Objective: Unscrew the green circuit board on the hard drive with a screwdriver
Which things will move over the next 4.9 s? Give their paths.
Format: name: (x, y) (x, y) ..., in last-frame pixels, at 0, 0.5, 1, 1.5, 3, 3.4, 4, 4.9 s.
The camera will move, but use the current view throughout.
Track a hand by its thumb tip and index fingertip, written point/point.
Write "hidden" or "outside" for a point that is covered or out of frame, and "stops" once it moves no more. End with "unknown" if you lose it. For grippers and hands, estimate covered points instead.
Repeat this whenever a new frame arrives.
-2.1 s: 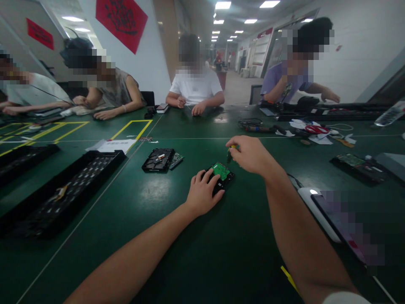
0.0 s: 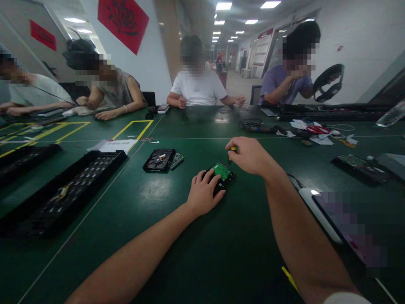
right hand: (231, 152)/(226, 150) (228, 157)/(226, 150) (224, 150)/(225, 152) (219, 151)/(225, 148) (226, 148)/(224, 149) stops

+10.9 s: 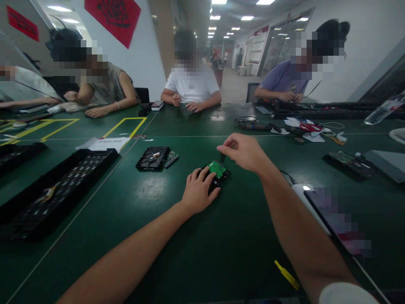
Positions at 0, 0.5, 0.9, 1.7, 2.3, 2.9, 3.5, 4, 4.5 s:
right hand: (219, 147)/(224, 149) (222, 144)/(220, 148) (218, 147)/(225, 150) (224, 145)/(216, 147) (221, 145)/(219, 143) (221, 146)/(222, 146) (223, 147)/(223, 146) (222, 146)/(226, 149) (223, 146)/(219, 149)

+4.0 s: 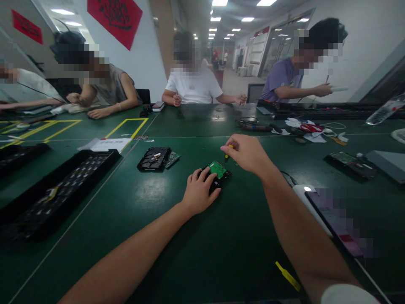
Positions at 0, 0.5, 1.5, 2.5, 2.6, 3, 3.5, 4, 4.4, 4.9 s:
yellow and black screwdriver: (227, 155) (224, 154) (226, 157) (223, 154) (223, 154) (222, 155) (222, 156) (223, 156) (228, 150) (239, 138)
right hand: (222, 147)/(227, 149) (223, 146)/(219, 150) (221, 147)/(228, 149) (224, 148)/(217, 146) (224, 145)/(217, 147) (220, 148)/(223, 148) (221, 148)/(223, 148) (222, 148)/(223, 148) (226, 153)/(222, 146) (232, 137)/(233, 137)

